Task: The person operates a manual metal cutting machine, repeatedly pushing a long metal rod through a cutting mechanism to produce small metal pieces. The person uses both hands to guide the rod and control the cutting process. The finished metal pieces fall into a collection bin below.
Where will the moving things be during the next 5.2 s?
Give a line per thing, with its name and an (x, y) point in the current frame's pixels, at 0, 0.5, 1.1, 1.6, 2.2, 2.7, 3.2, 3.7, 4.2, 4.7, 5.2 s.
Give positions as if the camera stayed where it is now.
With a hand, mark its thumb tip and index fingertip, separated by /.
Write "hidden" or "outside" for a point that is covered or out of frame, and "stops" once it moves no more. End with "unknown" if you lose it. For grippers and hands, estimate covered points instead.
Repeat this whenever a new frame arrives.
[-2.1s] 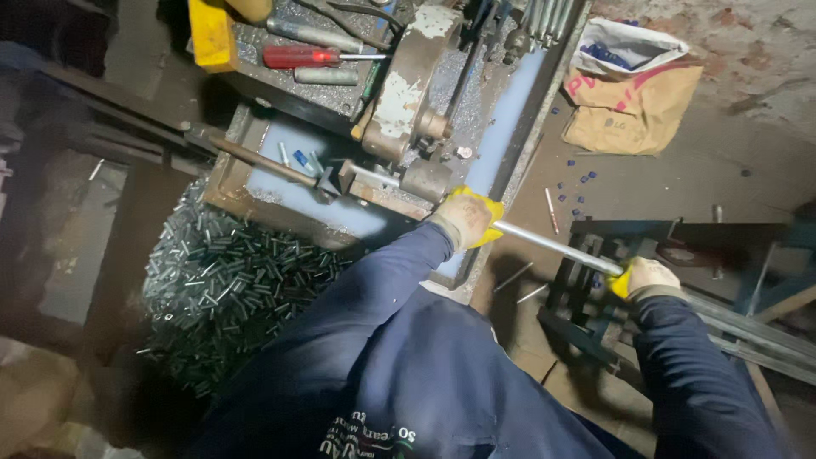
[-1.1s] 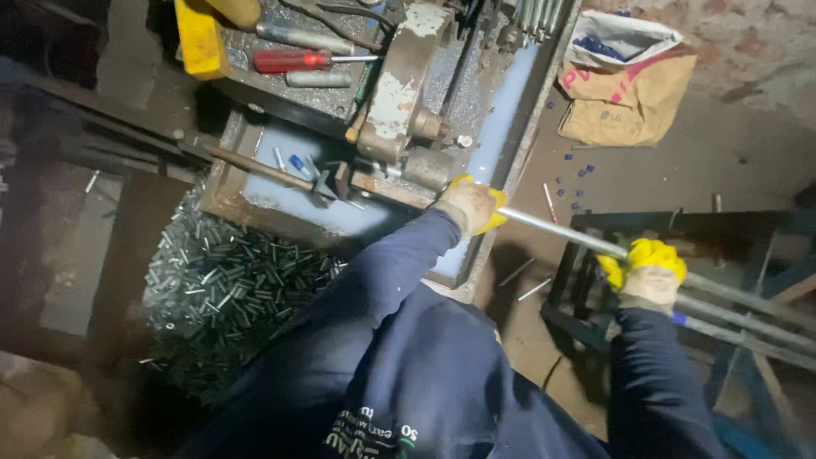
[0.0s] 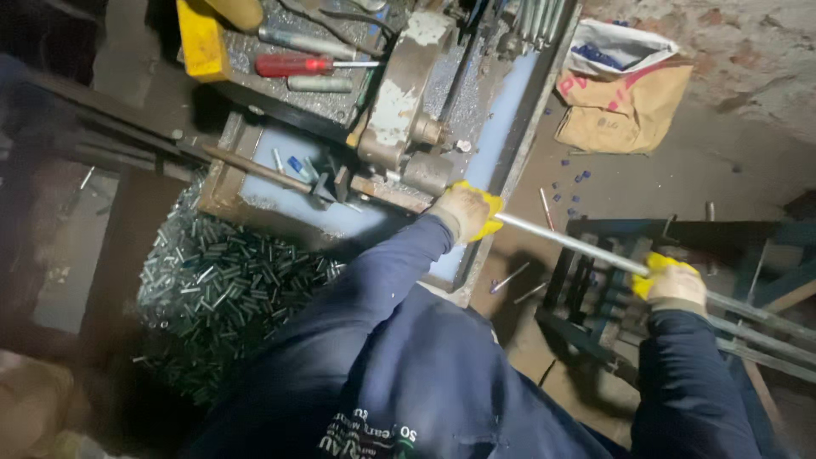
right hand: (638, 282)/(647, 273) (613, 278)/(628, 274) (617, 277)/(626, 268) (591, 266)/(604, 267) (603, 267)/(621, 262) (629, 291)/(643, 280) (612, 279)/(624, 276) (618, 271)/(625, 257) (597, 276)/(603, 271) (598, 262)/(618, 264) (631, 296)/(643, 278)

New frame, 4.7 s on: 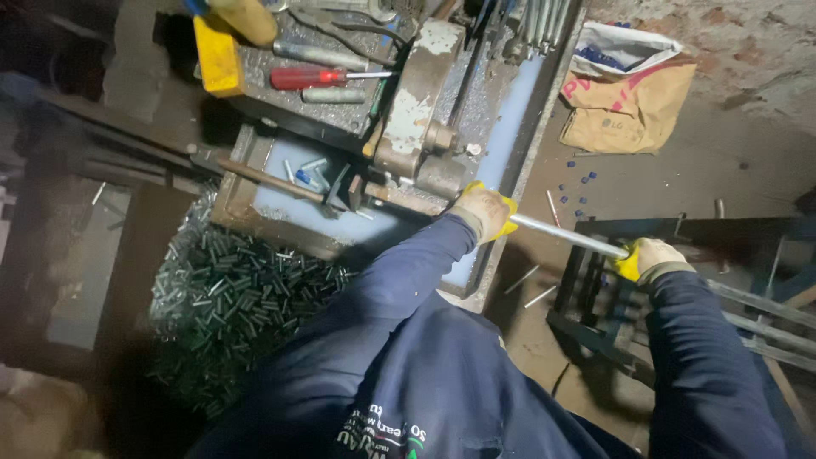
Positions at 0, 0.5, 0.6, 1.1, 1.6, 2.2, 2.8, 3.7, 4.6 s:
long metal rod: (576, 238) (578, 256) (578, 251) (579, 249) (578, 239) (579, 243) (583, 254) (582, 247) (581, 246)
right hand: (611, 262)/(631, 263) (645, 296)/(657, 277) (619, 280)/(636, 274) (627, 276)/(636, 274) (606, 263)/(640, 258) (626, 275)/(637, 265) (654, 287)/(668, 274) (633, 277)/(644, 269) (629, 275)/(639, 265)

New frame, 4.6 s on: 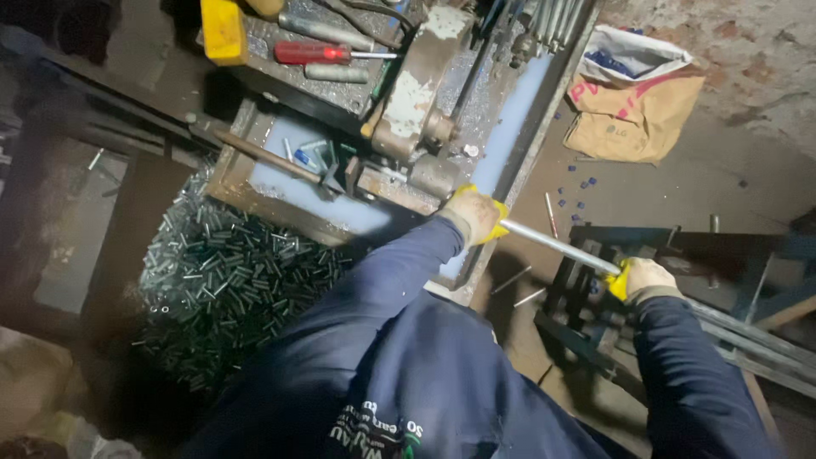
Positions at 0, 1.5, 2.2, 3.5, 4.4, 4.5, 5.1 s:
long metal rod: (570, 251) (564, 253) (559, 249) (636, 273) (555, 248) (557, 250) (558, 240)
right hand: (615, 284)/(626, 275) (620, 277)/(618, 283) (587, 270)/(608, 269) (525, 235)/(545, 236) (597, 281)/(618, 276) (605, 275)/(616, 278) (586, 262)/(614, 261)

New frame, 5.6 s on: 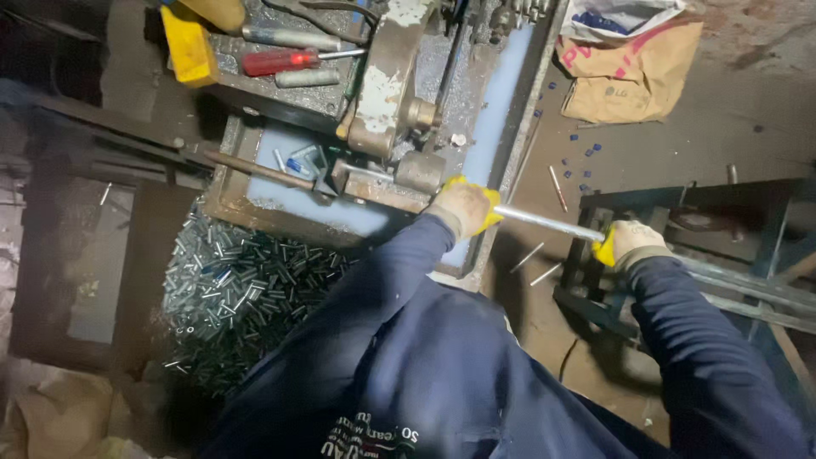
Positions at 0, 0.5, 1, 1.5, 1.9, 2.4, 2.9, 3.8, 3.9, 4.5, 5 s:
right hand: (602, 249)/(612, 243) (596, 234)/(613, 223) (625, 257)/(643, 251) (615, 254)/(635, 244) (620, 249)/(636, 235) (608, 255)/(617, 250) (607, 241)/(623, 240) (646, 262)/(655, 258) (640, 241)/(651, 256) (616, 246)/(634, 245) (621, 251)/(641, 234)

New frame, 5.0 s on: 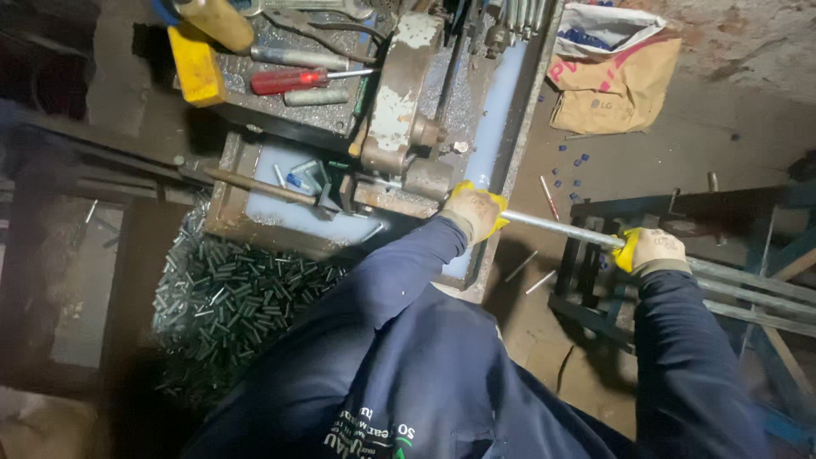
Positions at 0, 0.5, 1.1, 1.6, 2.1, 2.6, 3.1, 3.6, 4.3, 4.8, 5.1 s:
right hand: (616, 259)/(635, 241) (600, 250)/(619, 245) (606, 249)/(623, 245) (641, 262)/(651, 252) (618, 255)/(636, 253) (621, 253)/(632, 240) (604, 257)/(615, 251) (617, 255)/(623, 245) (628, 261)/(634, 252) (622, 256)/(632, 252) (624, 256)/(636, 243)

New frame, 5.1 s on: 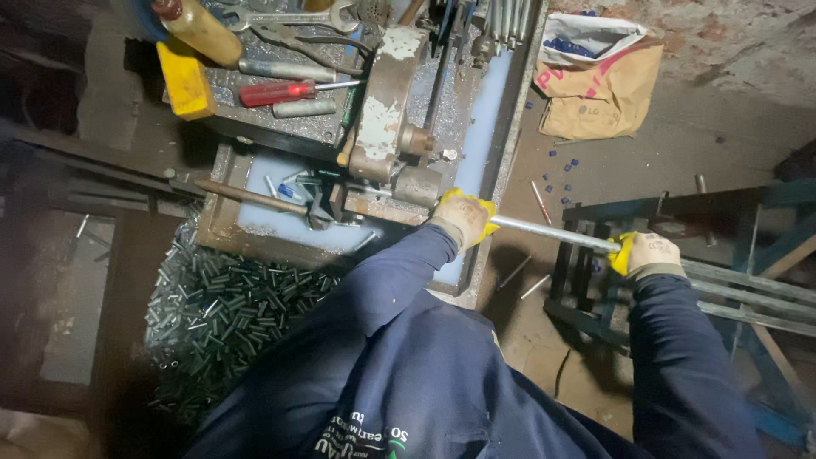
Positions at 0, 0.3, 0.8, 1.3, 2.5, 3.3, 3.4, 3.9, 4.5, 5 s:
right hand: (613, 259)/(625, 245) (594, 250)/(614, 235) (605, 256)/(608, 253) (601, 246)/(609, 230) (618, 260)/(630, 248) (609, 257)/(613, 251) (613, 257)/(617, 251) (612, 245)/(628, 228) (610, 261)/(633, 253) (624, 261)/(633, 254)

